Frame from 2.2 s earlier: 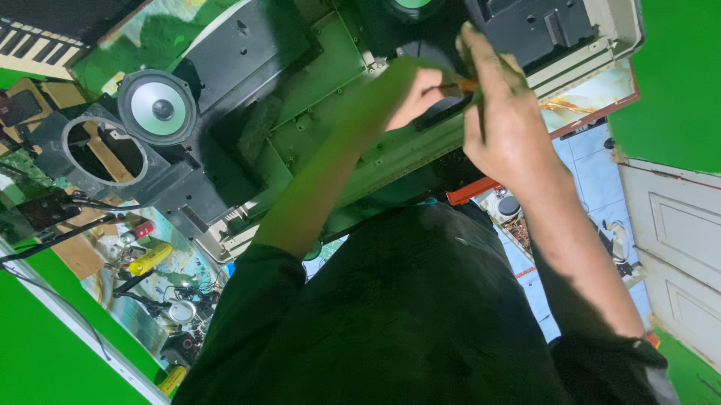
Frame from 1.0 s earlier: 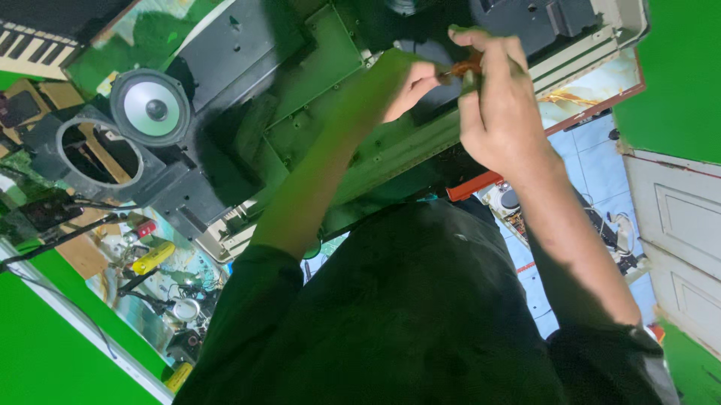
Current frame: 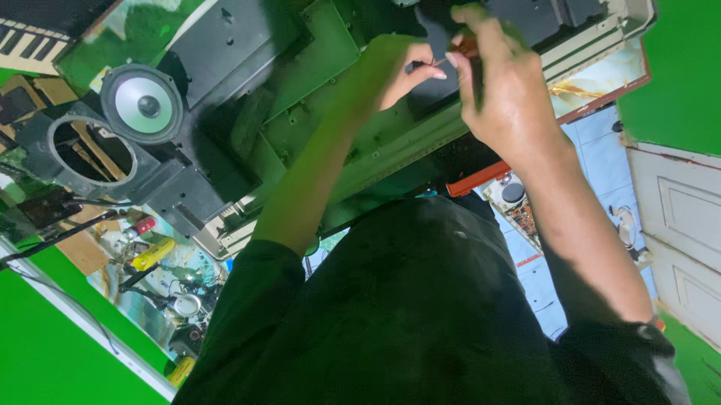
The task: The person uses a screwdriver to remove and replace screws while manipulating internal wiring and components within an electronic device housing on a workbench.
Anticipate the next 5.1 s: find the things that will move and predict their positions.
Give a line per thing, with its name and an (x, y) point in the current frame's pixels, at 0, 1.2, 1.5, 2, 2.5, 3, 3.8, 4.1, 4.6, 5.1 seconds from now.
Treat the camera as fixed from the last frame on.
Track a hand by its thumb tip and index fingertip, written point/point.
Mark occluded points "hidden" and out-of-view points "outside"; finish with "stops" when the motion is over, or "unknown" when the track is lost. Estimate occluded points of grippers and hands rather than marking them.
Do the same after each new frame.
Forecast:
orange-handled long screwdriver: (460, 51) (450, 52) (465, 36) (513, 22) (487, 26) (448, 33) (413, 65) (500, 89) (472, 81) (410, 67)
left hand: (443, 74)/(432, 63) (436, 69)/(426, 71) (435, 68)/(438, 60) (461, 48)/(469, 40) (450, 59)/(452, 55) (426, 66)/(426, 64) (401, 58)/(407, 48) (401, 58)/(410, 49) (403, 57)/(407, 46) (394, 58)/(402, 53)
right hand: (458, 59)/(461, 20) (445, 63)/(464, 21) (467, 50)/(471, 19) (557, 10)/(558, 4) (492, 22)/(503, 13) (454, 41)/(470, 3) (425, 94)/(425, 79) (526, 86)/(541, 80) (482, 84)/(499, 81) (429, 94)/(422, 81)

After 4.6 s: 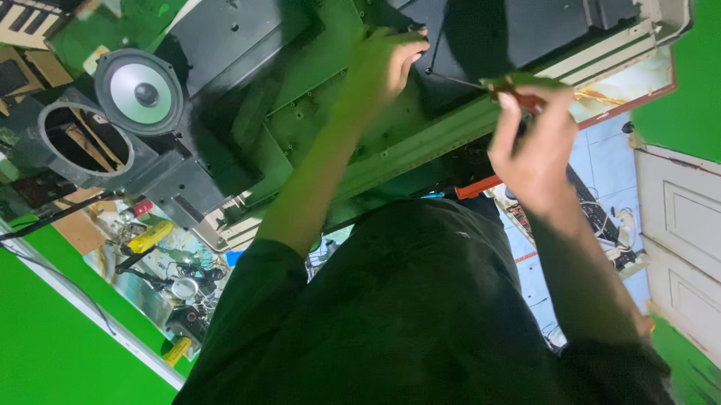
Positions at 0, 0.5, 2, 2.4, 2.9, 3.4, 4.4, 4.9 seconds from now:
orange-handled long screwdriver: (496, 90) (429, 69) (494, 32) (498, 75) (479, 109) (485, 96) (491, 95) (493, 95)
right hand: (507, 94)/(525, 93) (448, 100)/(441, 86) (522, 19)/(533, 4) (512, 68)/(533, 71) (487, 126)/(498, 118) (494, 100)/(510, 94) (503, 98)/(522, 94) (507, 98)/(526, 97)

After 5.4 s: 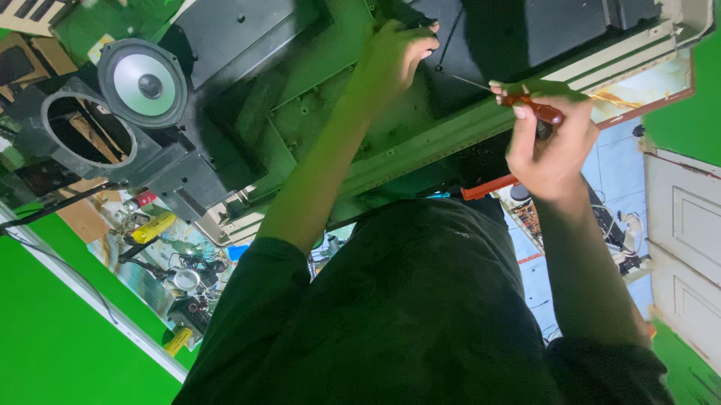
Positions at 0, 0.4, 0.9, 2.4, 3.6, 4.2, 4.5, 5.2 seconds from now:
orange-handled long screwdriver: (509, 96) (509, 94) (504, 92) (488, 80) (494, 79) (475, 96) (505, 79) (491, 99)
left hand: (426, 50)/(434, 42) (423, 52)/(432, 43) (433, 62)/(440, 50) (461, 73)/(455, 70) (461, 77)/(458, 67) (474, 82)/(475, 70) (475, 80)/(476, 70) (466, 81)/(471, 77)
right hand: (521, 103)/(541, 100) (523, 104)/(543, 98) (518, 96)/(539, 93) (489, 91)/(526, 97) (495, 92)/(503, 54) (500, 96)/(496, 74) (505, 78)/(526, 66) (499, 99)/(508, 74)

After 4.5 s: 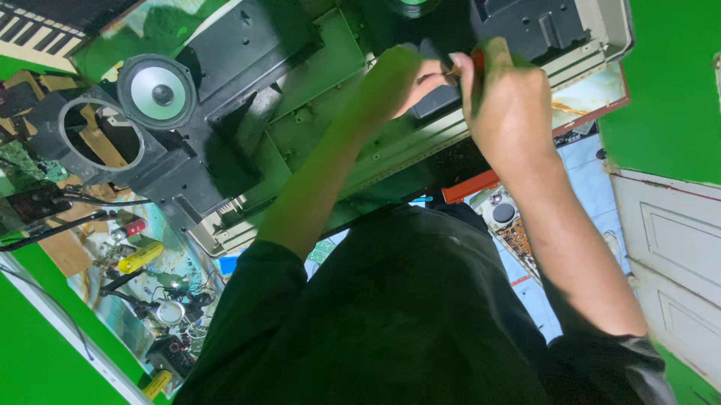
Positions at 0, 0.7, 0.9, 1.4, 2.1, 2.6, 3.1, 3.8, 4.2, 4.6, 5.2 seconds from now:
orange-handled long screwdriver: (464, 66) (453, 77) (455, 68) (456, 68) (446, 64) (454, 69) (458, 67) (457, 67) (451, 58) (452, 45) (452, 48)
left hand: (443, 81)/(444, 74) (436, 84)/(440, 81) (443, 77)/(441, 72) (452, 81)/(445, 71) (430, 81)/(435, 74) (440, 83)/(445, 77) (450, 83)/(439, 75) (439, 85)/(431, 77) (425, 82)/(421, 78) (427, 78)/(429, 76) (428, 77)/(433, 69)
right hand: (463, 65)/(479, 55) (460, 78)/(464, 55) (468, 68)/(485, 32) (464, 59)/(475, 54) (451, 71)/(462, 40) (484, 87)/(471, 73) (482, 80)/(472, 37) (456, 78)/(457, 52) (461, 74)/(451, 53) (457, 56)/(453, 44) (457, 59)/(453, 44)

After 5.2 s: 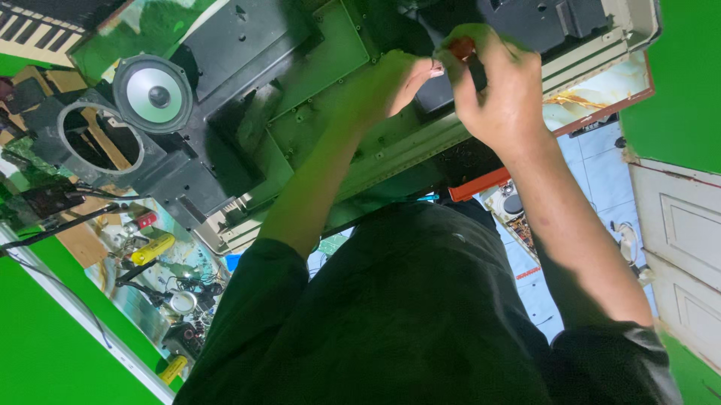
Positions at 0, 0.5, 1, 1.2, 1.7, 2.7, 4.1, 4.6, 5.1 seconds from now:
orange-handled long screwdriver: (457, 49) (493, 155) (637, 259) (687, 263) outside (691, 266) outside outside outside
left hand: (434, 74)/(440, 66) (445, 110)/(448, 100) (515, 217)/(537, 194) (504, 222)/(514, 214) (601, 298)/(605, 287) (573, 267)/(565, 272) outside outside outside
right hand: (462, 61)/(459, 46) (495, 160)/(502, 145) (578, 232)/(575, 217) (617, 250)/(606, 238) (675, 248)/(646, 253) (707, 257)/(694, 231) outside outside outside

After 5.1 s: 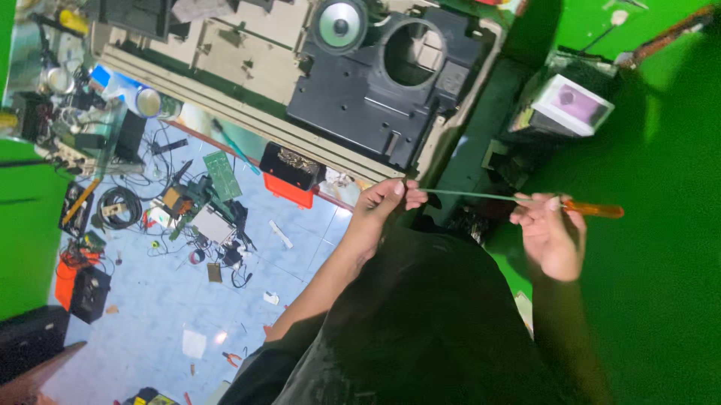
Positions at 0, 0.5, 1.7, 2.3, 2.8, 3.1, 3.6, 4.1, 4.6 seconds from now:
orange-handled long screwdriver: (524, 200) (513, 197) (546, 78) (553, 85) (527, 141) (535, 146) (555, 75) (553, 20) (508, 65)
left hand: (398, 188)/(415, 188) (374, 178)/(394, 181) (426, 127)/(431, 125) (440, 132)/(445, 128) (415, 169)/(421, 165) (418, 169)/(423, 164) (434, 135)/(434, 120) (466, 109)/(463, 89) (460, 118)/(457, 108)
right hand: (558, 208)/(546, 209) (555, 203)/(541, 207) (565, 60)/(551, 69) (570, 73)/(558, 79) (548, 130)/(534, 134) (554, 134)/(541, 138) (560, 65)/(552, 71) (542, 16)/(533, 21) (505, 62)/(497, 64)

